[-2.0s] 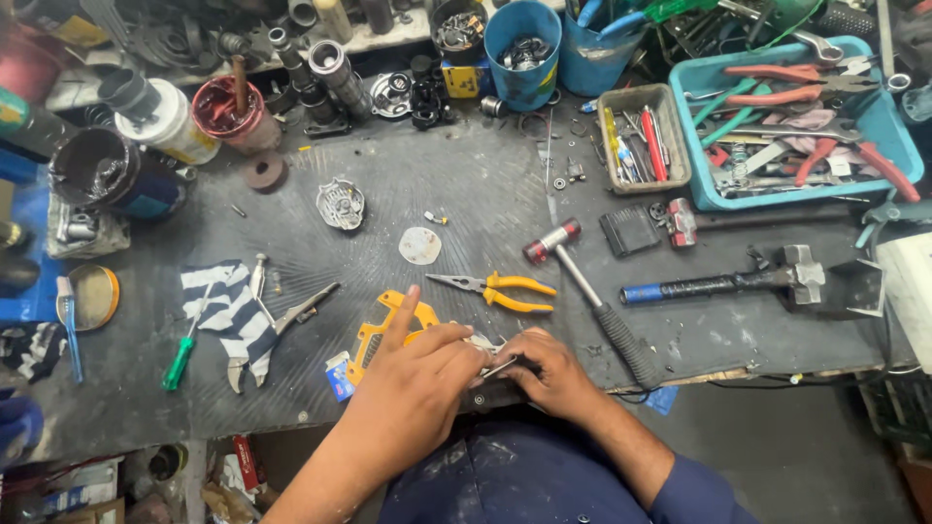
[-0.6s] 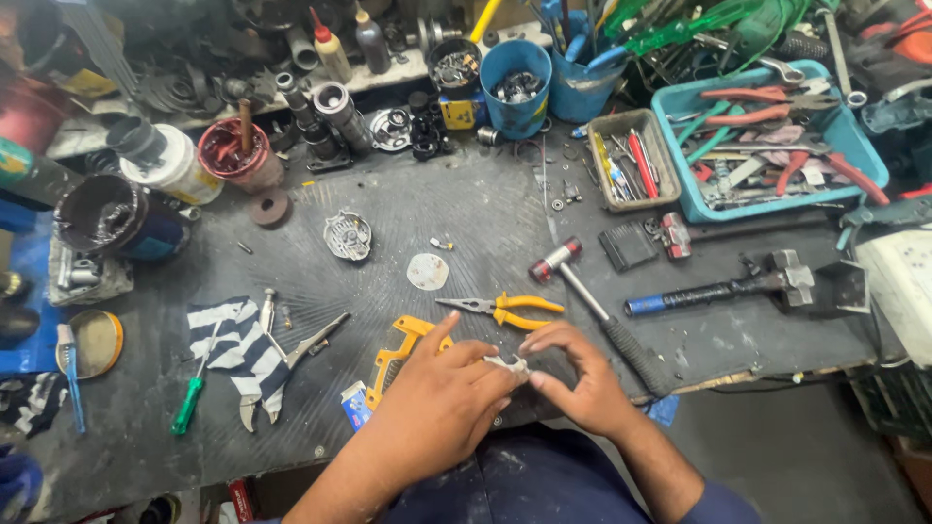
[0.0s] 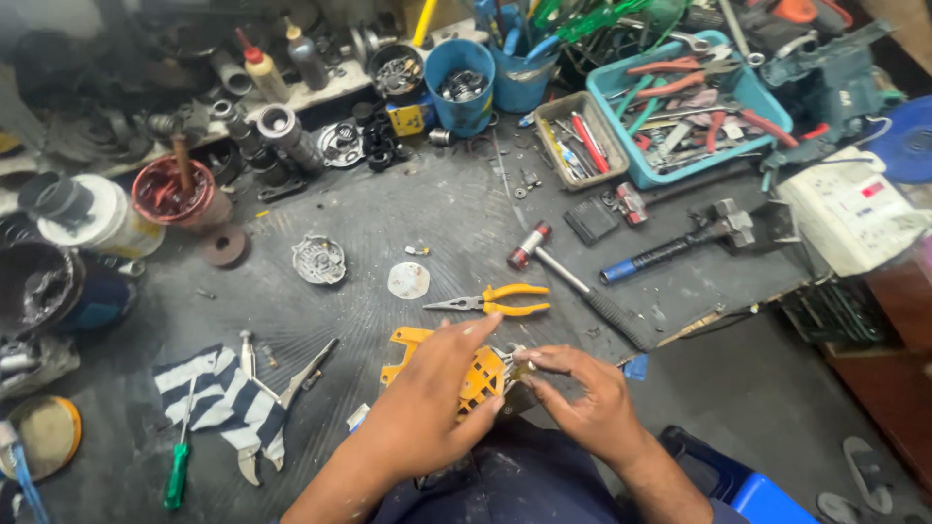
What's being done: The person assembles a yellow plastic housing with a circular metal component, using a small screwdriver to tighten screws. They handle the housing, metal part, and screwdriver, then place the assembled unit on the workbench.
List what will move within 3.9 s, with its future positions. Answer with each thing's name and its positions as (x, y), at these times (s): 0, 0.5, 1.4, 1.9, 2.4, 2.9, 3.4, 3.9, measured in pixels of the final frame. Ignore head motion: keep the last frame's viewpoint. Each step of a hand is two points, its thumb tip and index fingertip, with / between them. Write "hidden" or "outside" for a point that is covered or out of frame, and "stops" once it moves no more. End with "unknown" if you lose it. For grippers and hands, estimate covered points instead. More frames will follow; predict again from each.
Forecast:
small yellow screwdriver: (524, 371) (535, 397) (549, 388) (527, 381) (550, 369) (542, 371) stops
left hand: (496, 405)/(492, 319) (476, 420)/(468, 349) stops
right hand: (530, 382)/(536, 356) (531, 399)/(540, 382) (546, 391)/(554, 376) (522, 388)/(524, 357) (537, 380)/(550, 345) (531, 381)/(541, 353) stops

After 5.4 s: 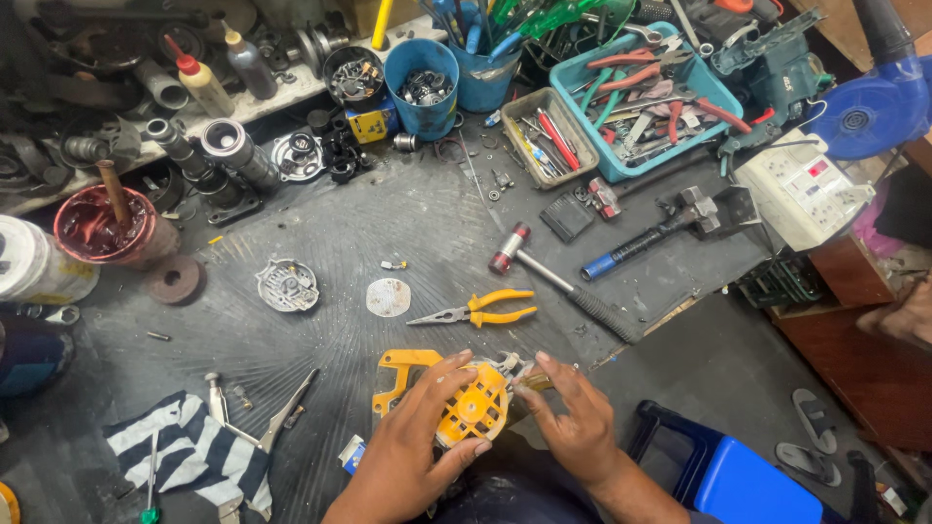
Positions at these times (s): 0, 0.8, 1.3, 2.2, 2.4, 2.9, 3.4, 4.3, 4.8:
yellow power saw housing: (453, 396) (455, 397) (451, 397) (450, 398) (443, 400) (440, 407) (472, 430) (437, 414) (433, 413)
small yellow screwdriver: (536, 381) hidden hidden (525, 350) (506, 350) (513, 350) (538, 392) (482, 322) (513, 472)
left hand: (486, 446)/(470, 372) (485, 447)/(470, 375) (485, 447)/(473, 374) (483, 449)/(469, 372) (481, 454)/(442, 372) (508, 478)/(433, 419) (528, 490)/(494, 451) (487, 451)/(427, 405) outside/(481, 467)
right hand: (523, 393)/(542, 353) (526, 413)/(519, 392) (531, 405)/(513, 395) (515, 386)/(517, 366) (522, 384)/(516, 368) (521, 384)/(512, 372) (545, 402)/(528, 399) (496, 330)/(472, 327) (544, 446)/(536, 445)

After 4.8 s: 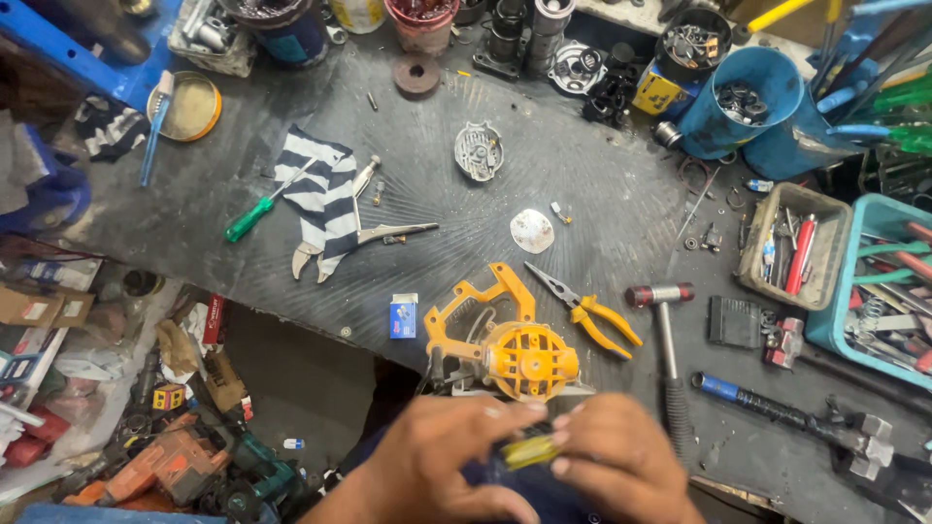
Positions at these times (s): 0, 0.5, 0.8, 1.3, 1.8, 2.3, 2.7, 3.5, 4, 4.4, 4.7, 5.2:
small yellow screwdriver: (530, 450) (432, 417) (450, 415) (468, 392) hidden hidden hidden (474, 389) hidden hidden hidden hidden
left hand: (515, 513)/(518, 418) (439, 428)/(445, 382) (463, 420)/(463, 398) (447, 429)/(459, 416) (472, 403)/(459, 401) (466, 407)/(460, 408) (467, 390)/(456, 393) (465, 407)/(461, 384) (445, 415)/(452, 408) (449, 409)/(454, 405) (451, 413)/(454, 409) (455, 412)/(461, 407)
right hand: (565, 461)/(568, 454) (616, 388)/(644, 371) (568, 370)/(569, 342) (532, 339)/(524, 310) (532, 335)/(523, 307) (538, 331)/(519, 310) stops

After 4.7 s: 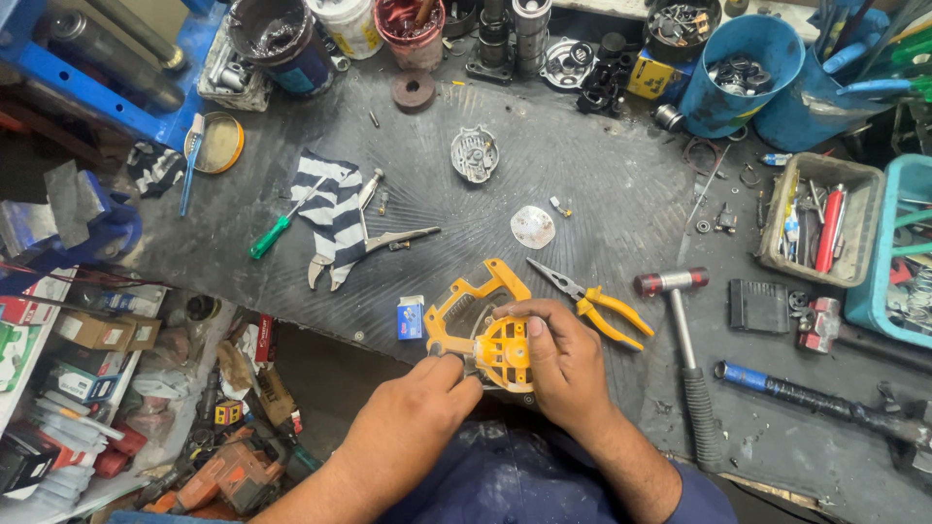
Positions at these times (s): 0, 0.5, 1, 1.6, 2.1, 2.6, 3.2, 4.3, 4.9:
small yellow screwdriver: hidden hidden (465, 372) hidden hidden (448, 368) (447, 401) (444, 384) (451, 386)
left hand: (453, 413)/(455, 408) (457, 413)/(462, 406) (488, 400)/(470, 390) (473, 378)/(459, 373) (483, 406)/(470, 411) (476, 384)/(464, 384) (460, 420)/(427, 427) (463, 388)/(442, 369) (471, 392)/(444, 373)
right hand: (533, 319)/(513, 312) (534, 319)/(514, 312) (507, 371)/(503, 324) (502, 378)/(514, 338) (544, 343)/(514, 329) (543, 346)/(514, 329) (544, 346)/(515, 328) (539, 349)/(512, 330) (591, 373)/(530, 319)

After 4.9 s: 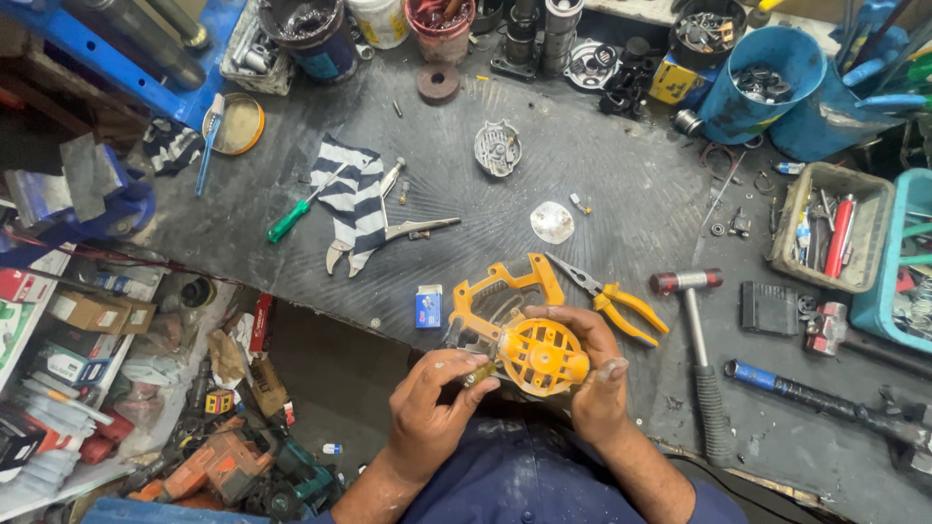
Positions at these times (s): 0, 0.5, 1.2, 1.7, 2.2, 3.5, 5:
yellow power saw housing: (520, 332) (520, 331) (521, 331) (525, 327) (525, 322) (556, 345) (539, 353)
small yellow screwdriver: (479, 374) (480, 378) (463, 379) (409, 280) (443, 271) stops
round ribbed metal cover: (497, 148) (497, 148) (497, 148) (497, 148) (497, 148) (497, 148) (550, 89)
small carbon brush: (580, 204) (580, 204) (580, 204) (580, 204) (580, 204) (580, 204) (628, 171)
left hand: (494, 382)/(471, 362) (497, 388)/(472, 369) (471, 386)/(447, 372) (421, 287)/(408, 260) (403, 217)/(399, 202) (439, 211)/(427, 203) (573, 133)/(562, 47)
right hand: (620, 366)/(553, 313) (619, 362)/(554, 312) (560, 374)/(555, 314) (540, 348)/(552, 310) (541, 345)/(553, 308) (610, 363)/(600, 334) (616, 182)/(619, 166)

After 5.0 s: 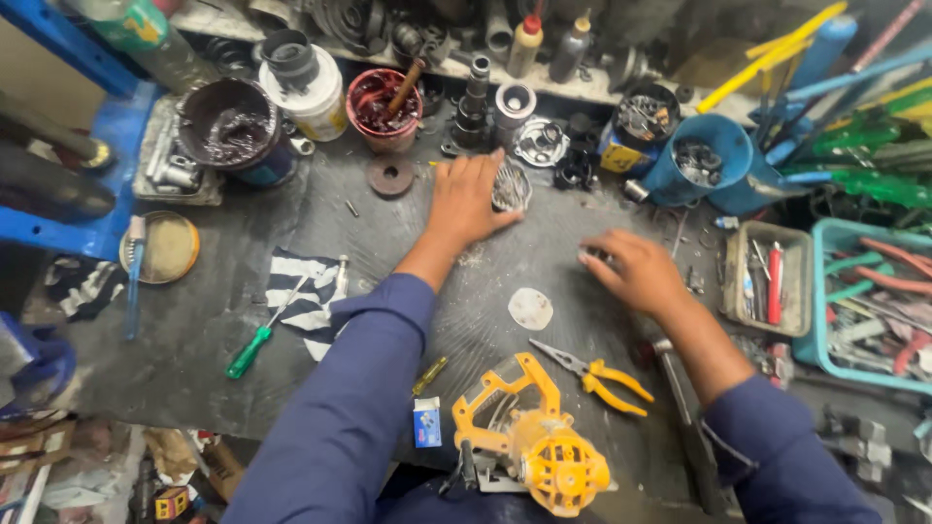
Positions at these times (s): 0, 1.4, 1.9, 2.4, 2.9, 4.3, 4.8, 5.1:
yellow power saw housing: (534, 440) (541, 441) (541, 416) (642, 241) (616, 207) (600, 332) stops
flat white disc: (530, 309) (489, 191) (478, 199) stops
grey power cord: hidden hidden hidden (531, 346) (506, 361) (533, 359) (622, 509) (531, 349)
left hand: (531, 215)/(509, 135) (487, 259)/(480, 204) (481, 392)/(480, 376) (528, 362)/(538, 344) (509, 435)/(519, 439) (417, 297)/(436, 329) (596, 520)/outside (408, 283)/(435, 305)
right hand: (578, 259)/(578, 241) (517, 485)/(632, 441) (520, 444)/(618, 405) (632, 257)/(719, 235) (603, 218)/(713, 190) (608, 518)/(606, 509) outside/(686, 520) (651, 446)/(657, 439)

